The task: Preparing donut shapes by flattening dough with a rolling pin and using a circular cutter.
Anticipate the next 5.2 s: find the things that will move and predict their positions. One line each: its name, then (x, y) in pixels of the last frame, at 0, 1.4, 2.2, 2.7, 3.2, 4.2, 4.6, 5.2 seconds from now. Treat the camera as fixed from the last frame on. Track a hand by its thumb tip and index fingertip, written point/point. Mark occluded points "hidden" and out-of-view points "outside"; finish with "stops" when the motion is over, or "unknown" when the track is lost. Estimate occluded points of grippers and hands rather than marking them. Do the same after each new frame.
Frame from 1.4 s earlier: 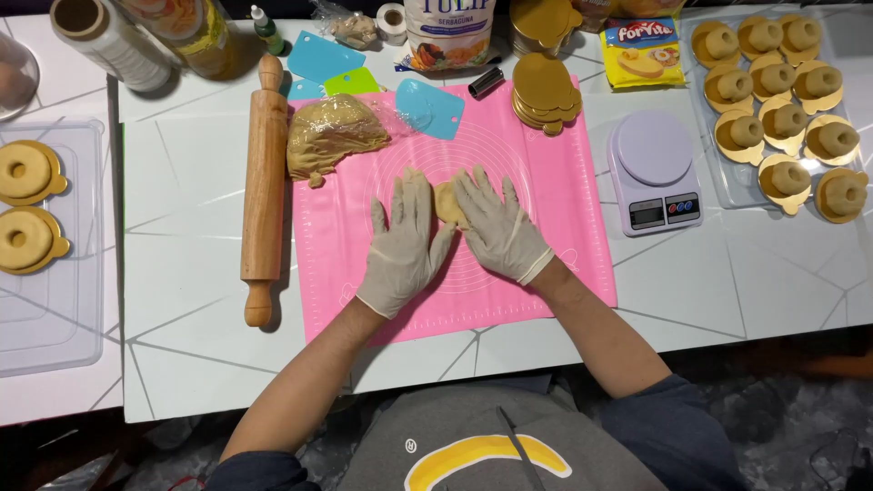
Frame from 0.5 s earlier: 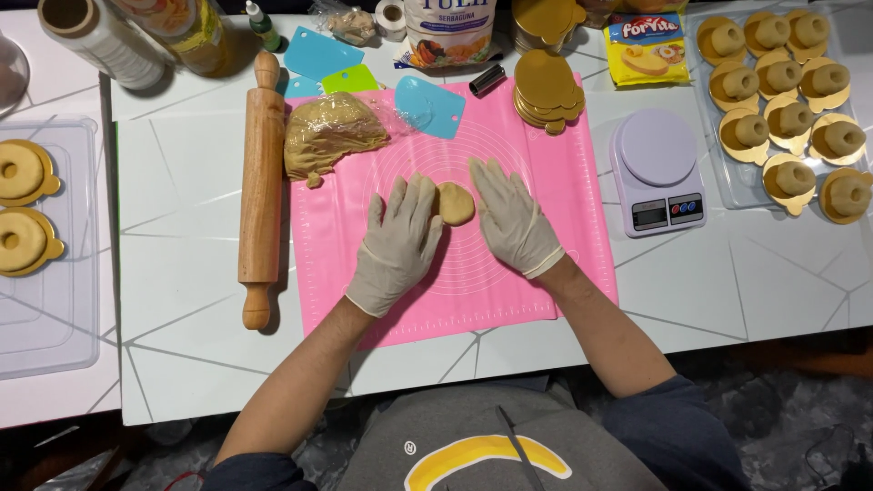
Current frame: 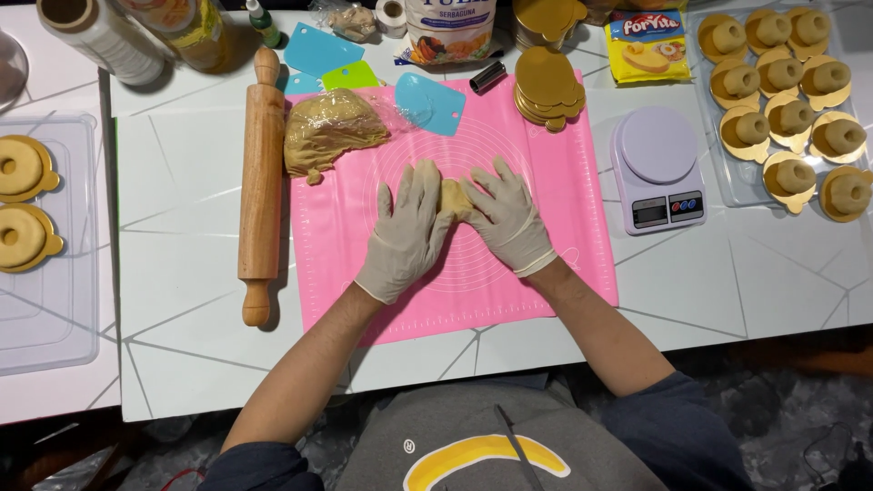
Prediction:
wooden rolling pin: (262, 184) (262, 184) (262, 184) (262, 184) (380, 191) (424, 201) (424, 195) (423, 171)
left hand: (451, 213)/(438, 166) (464, 249)/(459, 215) (483, 251)/(464, 183) (308, 220)/(245, 223) (373, 242)/(341, 191) (429, 194)/(399, 191) (424, 173)/(388, 183) (410, 137)/(386, 152)
right hand: (459, 207)/(461, 177) (448, 229)/(438, 187) (488, 186)/(471, 163) (490, 183)/(473, 163) (513, 194)/(507, 142) (488, 163)/(475, 155) (482, 155)/(487, 150) (476, 122)/(479, 137)

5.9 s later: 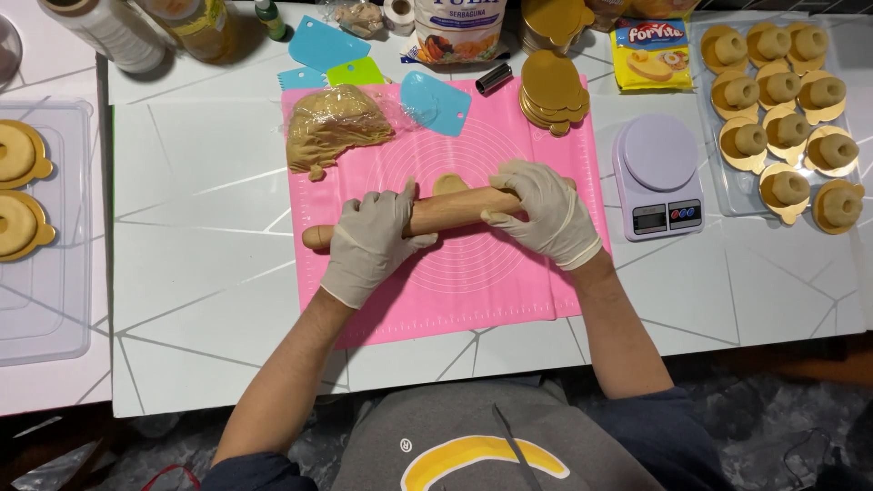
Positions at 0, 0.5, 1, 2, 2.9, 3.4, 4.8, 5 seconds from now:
wooden rolling pin: (439, 213) (456, 190) (400, 147) (400, 147) (440, 192) (446, 209) (447, 174) (450, 175)
left hand: (429, 241)/(410, 182) (429, 208)/(401, 178) (408, 198)/(358, 169) (403, 202)/(356, 167) (432, 221)/(402, 176) (440, 239)/(412, 205) (432, 163)/(418, 148) (440, 204)/(424, 150)
right hand: (481, 219)/(491, 179) (515, 231)/(505, 208) (452, 228)/(450, 184) (433, 250)/(438, 189) (485, 172)/(493, 133) (485, 200)/(498, 161) (496, 166)/(511, 145) (507, 158)/(519, 130)

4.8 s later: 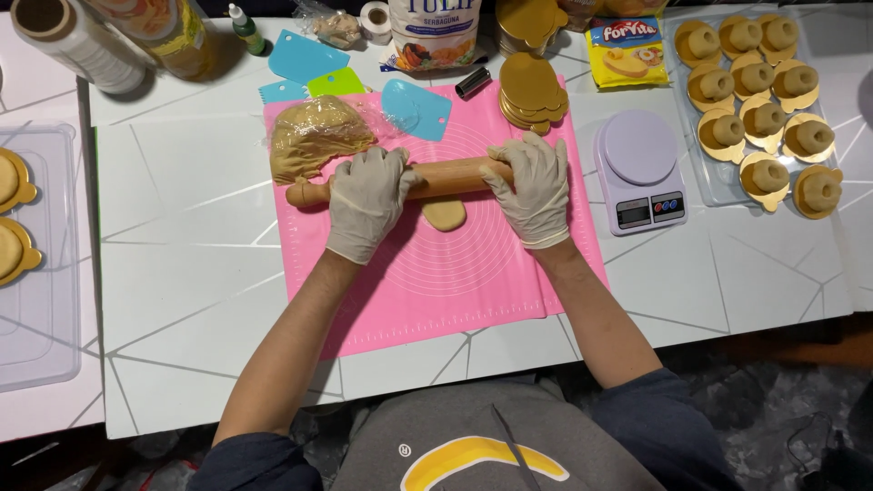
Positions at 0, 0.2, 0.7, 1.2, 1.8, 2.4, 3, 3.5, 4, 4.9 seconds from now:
wooden rolling pin: (428, 180) (431, 182) (281, 111) (196, 138) (186, 151) (209, 178) (239, 178) stops
left hand: (415, 171)/(401, 156) (426, 210)/(407, 158) (312, 144)/(252, 130) (223, 148)/(181, 184) (213, 156)/(173, 194) (225, 186)/(188, 209) (462, 254)/(450, 204) (458, 262)/(440, 213) (450, 240)/(431, 190) (432, 218)/(422, 175)
right hand: (479, 170)/(493, 149) (489, 161)/(499, 134) (438, 221)/(435, 180) (423, 231)/(419, 176) (415, 262)/(415, 193) (417, 259)/(416, 193) (449, 235)/(436, 198) (451, 227)/(442, 184) (449, 228)/(441, 182) (450, 214)/(437, 177)

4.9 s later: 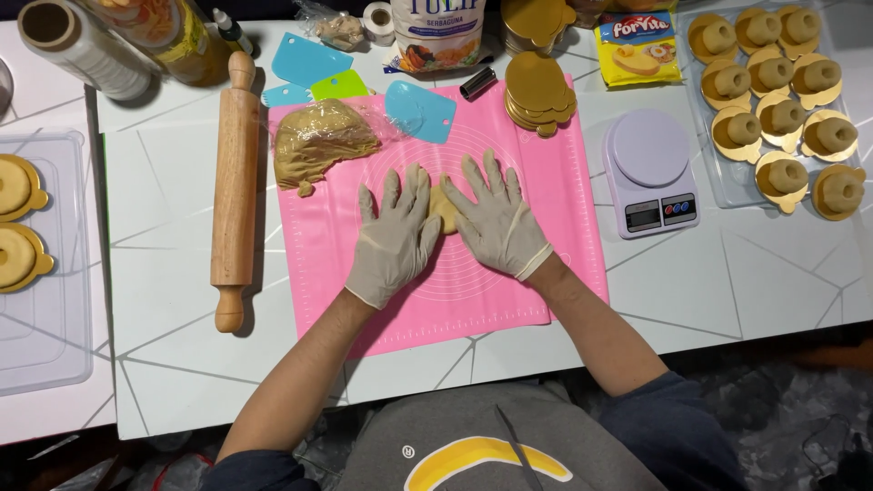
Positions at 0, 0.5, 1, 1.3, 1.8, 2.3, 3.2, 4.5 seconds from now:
left hand: (438, 221)/(428, 177) (449, 244)/(442, 201) (436, 230)/(436, 177) (431, 233)/(435, 187) (391, 227)/(399, 178) (393, 232)/(402, 180) (476, 261)/(468, 208) (450, 225)/(452, 179)
right hand: (456, 217)/(443, 179) (449, 228)/(442, 184) (444, 222)/(438, 177) (449, 222)/(445, 178) (426, 250)/(417, 212) (428, 242)/(421, 205) (479, 204)/(467, 179) (459, 232)/(461, 189)

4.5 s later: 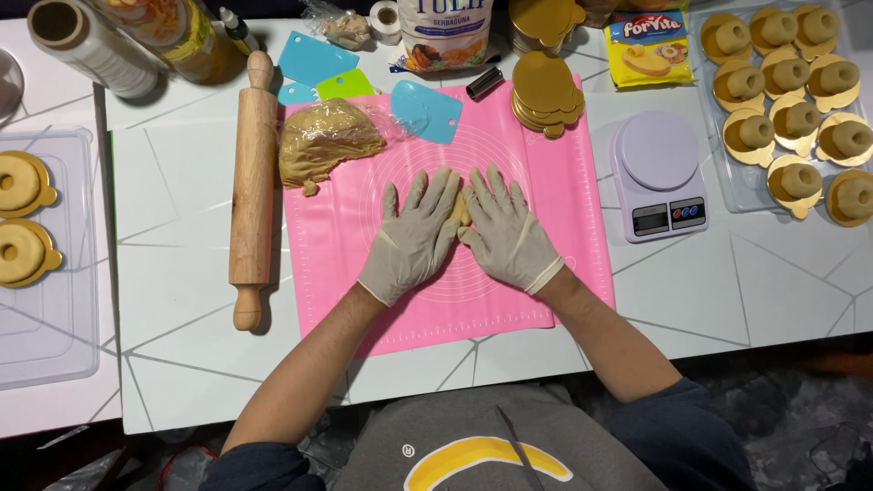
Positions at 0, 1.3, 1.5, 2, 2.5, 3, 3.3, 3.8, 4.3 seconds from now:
left hand: (454, 226)/(457, 180) (469, 252)/(461, 224) (461, 243)/(452, 214) (452, 231)/(436, 192) (470, 259)/(456, 217) (396, 223)/(397, 183) (401, 231)/(402, 186) (416, 240)/(428, 192) (444, 259)/(464, 218)
right hand: (462, 233)/(466, 190) (457, 213)/(446, 179) (462, 214)/(455, 176) (455, 227)/(454, 185) (460, 226)/(449, 186) (435, 256)/(426, 215) (434, 245)/(428, 207) (463, 217)/(453, 186) (475, 229)/(460, 210)

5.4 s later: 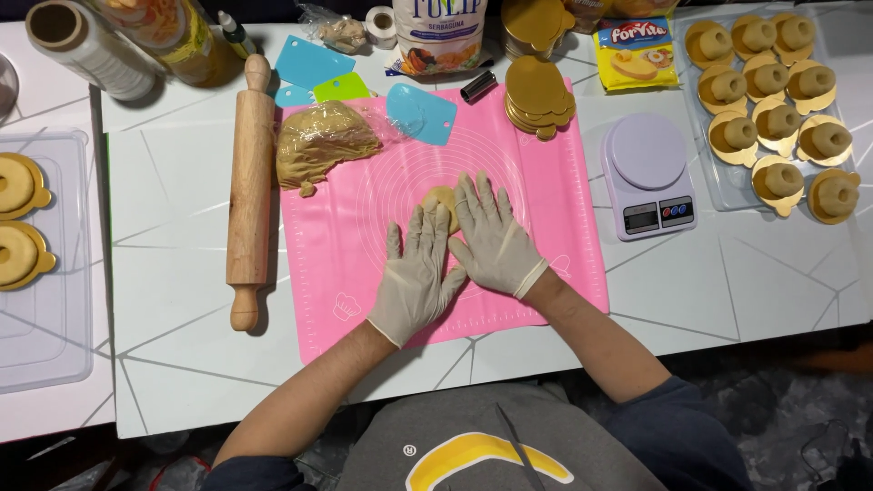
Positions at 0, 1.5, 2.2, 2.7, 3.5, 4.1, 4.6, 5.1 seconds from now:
left hand: (467, 270)/(448, 215) (442, 231)/(415, 187) (454, 247)/(447, 203) (416, 226)/(395, 183) (405, 237)/(398, 184) (411, 238)/(414, 189) (442, 235)/(449, 188) (472, 247)/(466, 197)
right hand: (450, 241)/(454, 190) (453, 232)/(451, 190) (445, 227)/(442, 186) (439, 238)/(437, 193) (419, 263)/(417, 216) (453, 230)/(447, 199) (484, 201)/(481, 170) (475, 206)/(470, 176)

